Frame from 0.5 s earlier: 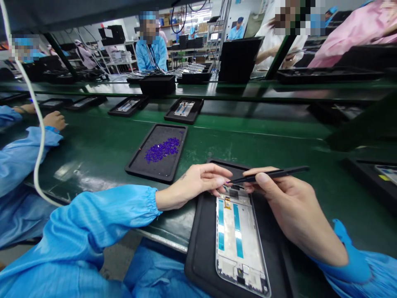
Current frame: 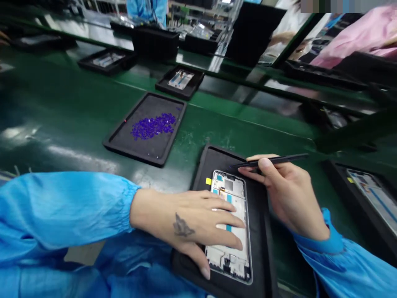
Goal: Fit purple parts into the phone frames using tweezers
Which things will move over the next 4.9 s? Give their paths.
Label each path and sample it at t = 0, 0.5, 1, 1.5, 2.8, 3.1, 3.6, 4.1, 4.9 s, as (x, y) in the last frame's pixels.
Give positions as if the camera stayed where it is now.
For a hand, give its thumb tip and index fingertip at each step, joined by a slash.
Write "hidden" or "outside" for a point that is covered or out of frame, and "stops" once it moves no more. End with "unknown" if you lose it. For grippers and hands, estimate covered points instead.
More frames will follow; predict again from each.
black tweezers: (273, 161) (262, 164) (262, 166) (261, 167) (260, 164) (260, 164) (260, 164) (261, 166) (270, 160)
silver phone frame with blue strips: (228, 225) (247, 227) (246, 226) (246, 227) (243, 225) (243, 225) (243, 224) (243, 225) (232, 218)
left hand: (220, 281)/(239, 247) outside/(233, 229) outside/(233, 227) outside/(231, 228) outside/(233, 229) outside/(233, 229) outside/(233, 230) outside/(233, 230) (222, 291)/(223, 236)
right hand: (259, 156)/(250, 160) (248, 162)/(242, 164) (245, 164)/(238, 166) (244, 165)/(238, 167) (243, 163)/(236, 162) (243, 163)/(237, 162) (243, 163)/(237, 163) (243, 165)/(236, 166) (254, 157)/(245, 156)

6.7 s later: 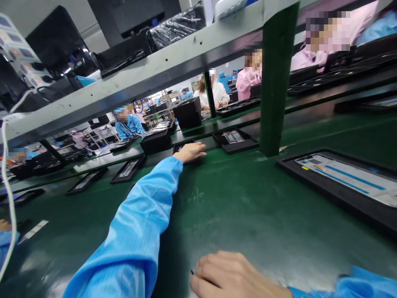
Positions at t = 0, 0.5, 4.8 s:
silver phone frame with blue strips: (161, 170) (130, 181) (130, 181)
black foam tray: (188, 151) (129, 183) (129, 183)
silver phone frame with blue strips: (234, 137) (230, 140) (207, 283)
black foam tray: (235, 140) (232, 144) (216, 291)
left hand: (205, 157)/(204, 153) (227, 156)/(226, 152) (162, 218)/(166, 221)

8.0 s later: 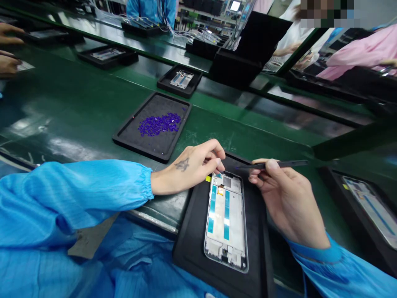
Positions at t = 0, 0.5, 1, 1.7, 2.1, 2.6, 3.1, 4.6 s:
black tweezers: (268, 166) (258, 166) (269, 165) (265, 165) (263, 164) (264, 164) (263, 164) (270, 161)
silver phone frame with blue strips: (226, 220) (226, 219) (244, 219) (248, 216) (248, 216) (249, 217) (249, 218) (244, 221)
left hand: (217, 161)/(221, 160) (219, 257)/(236, 240) (226, 266)/(235, 232) (237, 260)/(239, 222) (238, 264)/(239, 223) (243, 255)/(239, 223) (244, 257)/(238, 224) (235, 272)/(240, 235)
right hand: (263, 158)/(256, 162) (246, 164)/(239, 165) (254, 162)/(247, 165) (250, 161)/(243, 163) (248, 162)/(241, 162) (249, 161)/(243, 161) (248, 162)/(242, 161) (255, 159)/(246, 158)

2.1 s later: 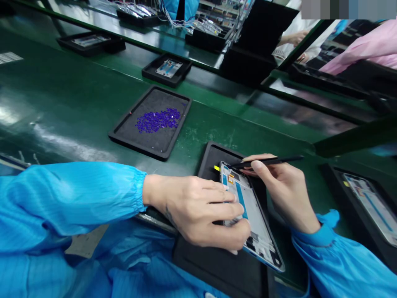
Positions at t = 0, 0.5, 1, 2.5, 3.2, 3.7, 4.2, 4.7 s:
black tweezers: (267, 162) (268, 162) (267, 162) (274, 160) (292, 153) (341, 190) (269, 211) outside
silver phone frame with blue strips: (250, 215) (250, 216) (250, 217) (245, 218) (218, 202) (223, 121) (231, 89) (216, 83)
black foam tray: (226, 222) (226, 222) (226, 222) (226, 222) (229, 216) (233, 128) (235, 91) (215, 85)
silver phone frame with blue strips: (372, 206) (372, 206) (372, 206) (372, 206) (372, 206) (372, 206) (372, 206) (387, 217)
black foam tray: (367, 210) (367, 210) (367, 210) (367, 210) (367, 210) (367, 210) (367, 210) (385, 236)
left hand: (241, 268)/(241, 224) (246, 259)/(241, 224) (248, 261)/(241, 225) (237, 274)/(243, 236) (204, 261)/(201, 257) (212, 148)/(211, 141) (235, 111)/(239, 103) outside
right hand: (251, 160)/(243, 160) (252, 159)/(245, 159) (251, 160)/(244, 159) (258, 157)/(249, 155) (285, 146)/(265, 147) (333, 186)/(311, 173) (262, 212)/(252, 197) (328, 283)/(334, 258)

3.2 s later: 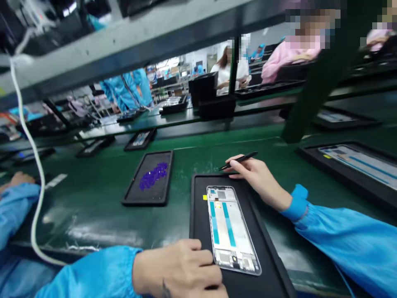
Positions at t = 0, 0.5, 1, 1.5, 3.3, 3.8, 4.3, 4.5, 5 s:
black tweezers: (239, 161) (255, 174) (235, 209) (275, 241) hidden hidden (237, 171) (241, 172) (240, 170)
silver phone frame with blue strips: (231, 228) (201, 154) (200, 130) (188, 131) stops
black foam tray: (234, 236) (207, 158) (202, 131) (187, 133) stops
silver phone frame with blue strips: (363, 164) (363, 164) (363, 164) (383, 173) (212, 220) stops
black foam tray: (359, 171) (359, 171) (359, 171) outside (225, 234) stops
left hand: (220, 293)/(214, 288) (198, 179)/(196, 174) (204, 145)/(203, 139) outside (183, 189)/(188, 189) (157, 173)/(158, 173) (160, 177)/(159, 180) (161, 180)/(159, 181) (163, 174)/(162, 179)
right hand: (228, 159)/(226, 163) (246, 174)/(235, 172) (227, 212)/(219, 204) (251, 236)/(238, 216) unknown

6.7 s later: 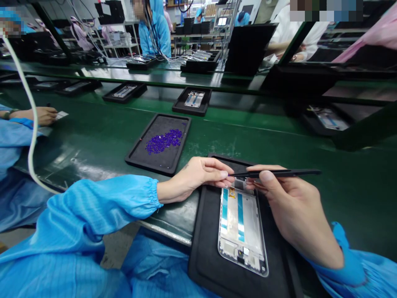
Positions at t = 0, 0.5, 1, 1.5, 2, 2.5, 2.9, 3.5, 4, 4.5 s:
black tweezers: (274, 173) (276, 172) (281, 163) (267, 161) (265, 166) (262, 167) (266, 166) (265, 168) stops
silver phone frame with blue strips: (241, 226) (241, 226) (243, 222) (242, 221) (249, 220) stops
left hand: (235, 174)/(231, 172) (236, 175)/(233, 172) (235, 273)/(250, 253) (236, 276)/(249, 243) (250, 264)/(243, 234) (248, 264)/(244, 235) (250, 285)/(245, 235) (248, 278)/(245, 235) (248, 273)/(245, 235) (248, 273)/(246, 235)
right hand: (259, 169)/(249, 168) (258, 168)/(249, 169) (271, 156)/(265, 163) (251, 160)/(249, 163) (250, 167)/(246, 170) (247, 167)/(243, 171) (249, 166)/(244, 166) (247, 169)/(242, 173) (247, 168)/(244, 169) (247, 169)/(242, 173)

